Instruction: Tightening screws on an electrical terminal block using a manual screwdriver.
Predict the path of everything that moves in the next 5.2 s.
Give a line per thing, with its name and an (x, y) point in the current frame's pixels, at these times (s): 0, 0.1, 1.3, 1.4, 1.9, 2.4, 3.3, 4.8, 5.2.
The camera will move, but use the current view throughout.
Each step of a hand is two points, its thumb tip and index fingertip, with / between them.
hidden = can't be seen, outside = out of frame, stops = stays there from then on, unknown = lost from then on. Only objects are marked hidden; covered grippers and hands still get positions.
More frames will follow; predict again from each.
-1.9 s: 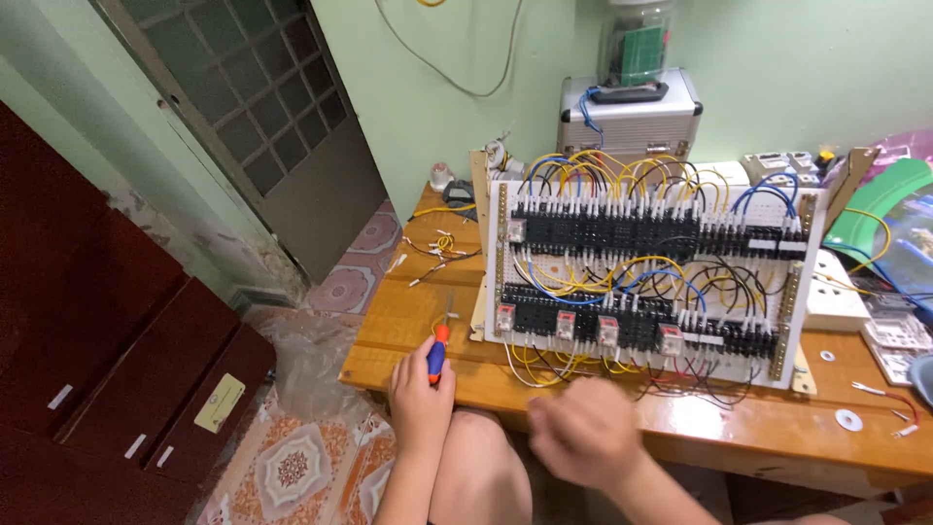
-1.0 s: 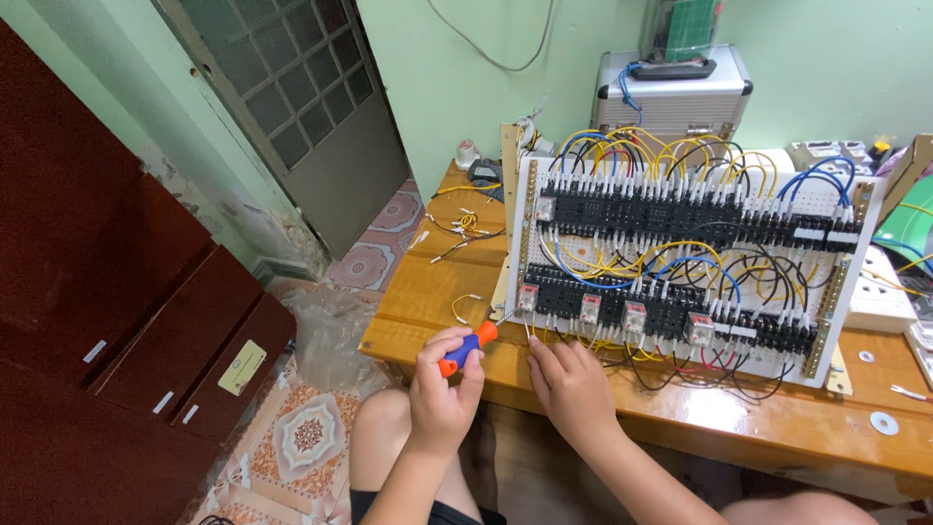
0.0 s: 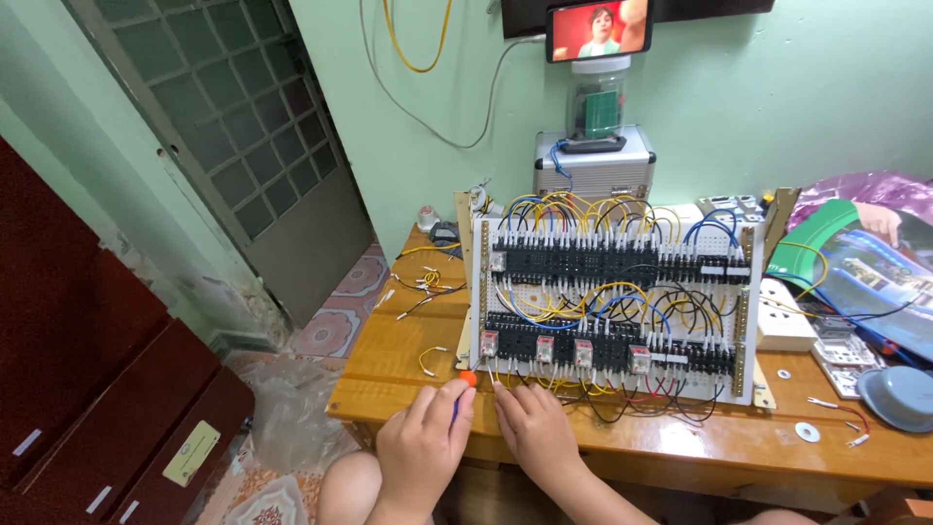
orange and blue screwdriver: (462, 389) (460, 386) (500, 475) (505, 485) (454, 394) (478, 392) (466, 390) (497, 381) (498, 381)
white wire with ferrules: (494, 384) (494, 384) (494, 425) (488, 428) (496, 446) stops
left hand: (473, 395)/(464, 379) (474, 401)/(455, 366) (487, 516)/outside (490, 497)/(504, 471) (462, 411)/(449, 403) (482, 401)/(482, 368) (478, 399)/(451, 359) (515, 400)/(506, 385) (502, 399)/(494, 350)
right hand: (498, 404)/(497, 386) (497, 405)/(497, 387) (506, 436)/(505, 429) (500, 432)/(506, 431) (500, 398)/(501, 384) (500, 393)/(506, 395) (504, 401)/(512, 411) (518, 401)/(517, 389) (508, 399)/(515, 395)

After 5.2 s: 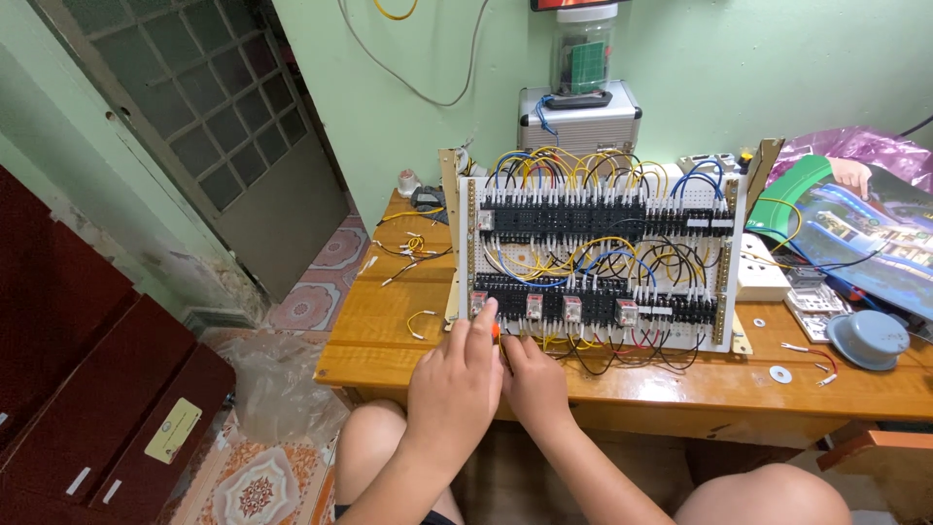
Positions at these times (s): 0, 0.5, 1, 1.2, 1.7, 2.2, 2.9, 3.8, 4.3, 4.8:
orange and blue screwdriver: (494, 334) (505, 337) (493, 333) (480, 346) (480, 349) (490, 348) (496, 344) (489, 343) stops
left hand: (498, 352)/(490, 303) (519, 328)/(513, 292) (502, 341)/(490, 304) (488, 356)/(471, 335) (488, 357)/(475, 343) (497, 364)/(487, 341) (497, 359)/(493, 331) (495, 354)/(483, 330) (495, 351)/(479, 325) (497, 354)/(479, 350)
right hand: (500, 357)/(507, 352) (503, 364)/(509, 346) (501, 356)/(510, 352) (498, 348)/(509, 356) (497, 355)/(507, 353) (508, 345)/(512, 329) (510, 343)/(511, 335) (509, 346)/(510, 339) (504, 353)/(507, 349) (510, 350)/(512, 350)

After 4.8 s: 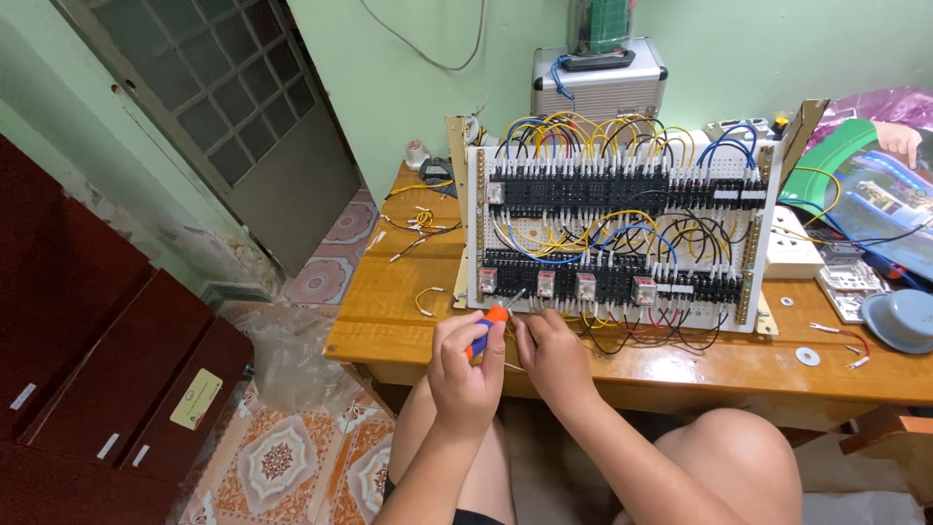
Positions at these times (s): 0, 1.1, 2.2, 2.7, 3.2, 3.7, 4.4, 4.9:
orange and blue screwdriver: (488, 324) (518, 317) (503, 334) (406, 344) (319, 394) (384, 361) (502, 325) (503, 327)
short yellow jumper wire: hidden hidden hidden (523, 320) (414, 284) (419, 310) stops
left hand: (501, 332)/(482, 328) (530, 334)/(518, 296) (514, 349)/(496, 339) (383, 357)/(380, 357) (285, 413)/(289, 414) (352, 371)/(349, 356) (509, 335)/(489, 314) (511, 340)/(491, 319)
right hand: (517, 326)/(519, 326) (532, 317)/(535, 318) (526, 315)/(536, 319) (517, 315)/(524, 326) (438, 289)/(431, 287) (479, 330)/(495, 337) (538, 320)/(548, 321) (541, 319)/(549, 323)

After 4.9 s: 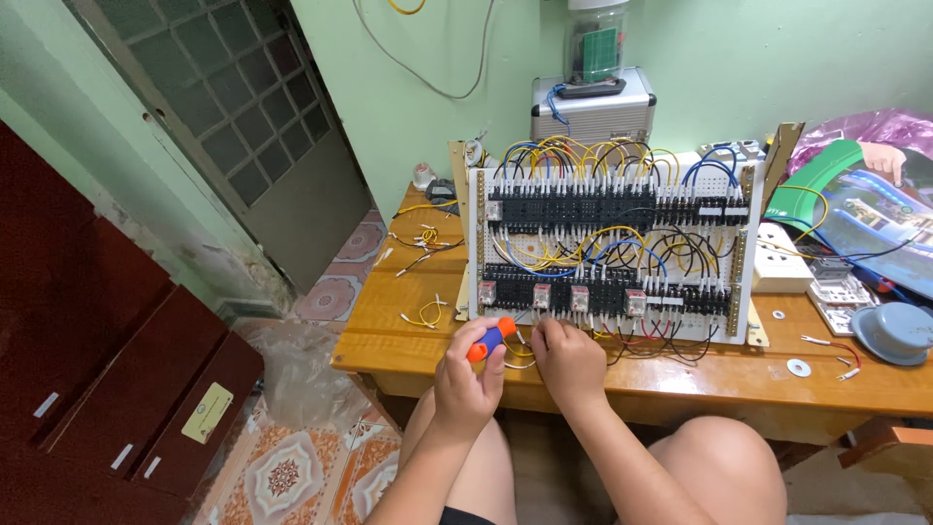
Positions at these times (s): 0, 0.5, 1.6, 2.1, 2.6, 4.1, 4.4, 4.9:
orange and blue screwdriver: (496, 335) (498, 336) (521, 341) (507, 344) (518, 338) (529, 319) (516, 324) (531, 321)
left hand: (502, 347)/(484, 328) (504, 359)/(497, 344) (533, 352)/(520, 330) (518, 354)/(500, 333) (526, 351)/(513, 341) (538, 331)/(528, 299) (523, 338)/(510, 319) (537, 342)/(535, 322)
right hand: (537, 332)/(544, 336) (538, 334)/(544, 337) (542, 338)/(547, 344) (529, 334)/(543, 344) (536, 330)/(545, 318) (546, 331)/(553, 336) (546, 333)/(550, 338) (550, 324)/(558, 322)

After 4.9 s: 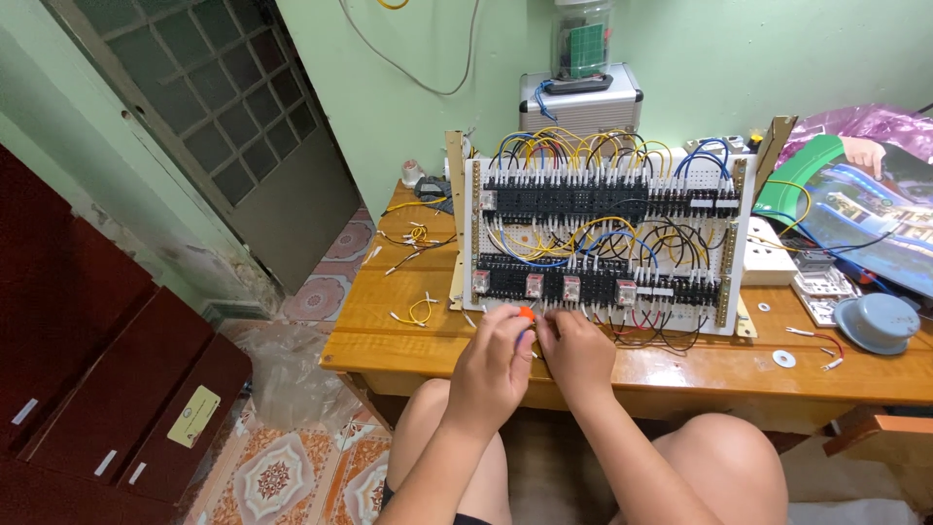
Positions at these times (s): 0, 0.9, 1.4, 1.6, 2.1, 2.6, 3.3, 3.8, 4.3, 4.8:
orange and blue screwdriver: (523, 321) (517, 325) (523, 326) (529, 332) (532, 330) (522, 324) (532, 331) (538, 336) (514, 319) (524, 312)
left hand: (530, 341)/(527, 321) (527, 339)/(513, 306) (535, 335)/(522, 309) (537, 351)/(525, 309) (545, 336)/(529, 309) (541, 329)/(519, 304) (555, 340)/(536, 318) (547, 350)/(540, 326) (524, 339)/(526, 315) (544, 332)/(546, 311)

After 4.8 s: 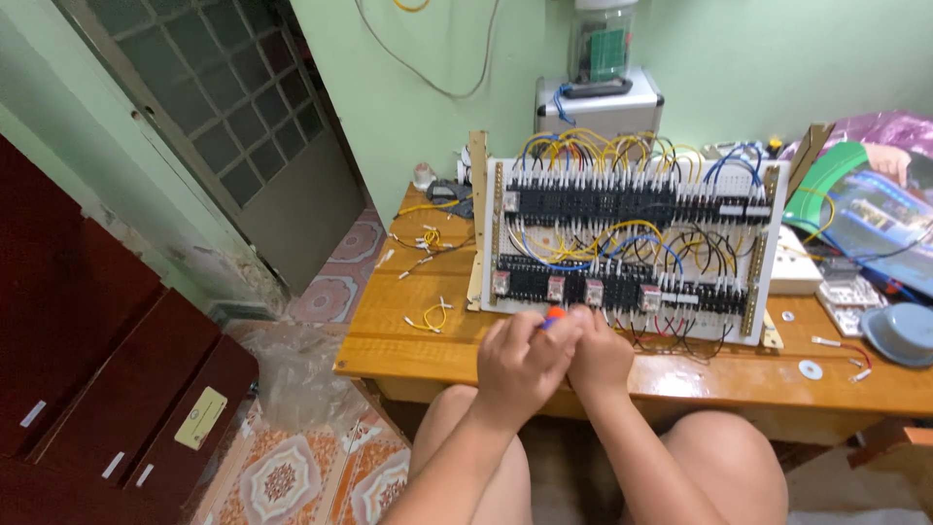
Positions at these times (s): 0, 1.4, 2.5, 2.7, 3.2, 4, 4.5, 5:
orange and blue screwdriver: (553, 316) (561, 325) (573, 327) (534, 373) (423, 429) (439, 427) (443, 428) (443, 394)
white wire with ferrules: hidden hidden hidden (558, 373) (473, 291) (459, 337) stops
left hand: (573, 338)/(576, 316) (567, 347)/(564, 326) (583, 341)/(571, 307) (525, 387)/(516, 368) (389, 442)/(386, 428) (409, 433)/(401, 423) (414, 437)/(410, 427) (405, 372)/(409, 376)
right hand: (569, 325)/(575, 316) (571, 327)/(574, 317) (572, 337)/(573, 337) (573, 339)/(574, 339) (475, 299)/(473, 296) (457, 316)/(469, 315) (686, 257)/(780, 251) (673, 286)/(729, 256)

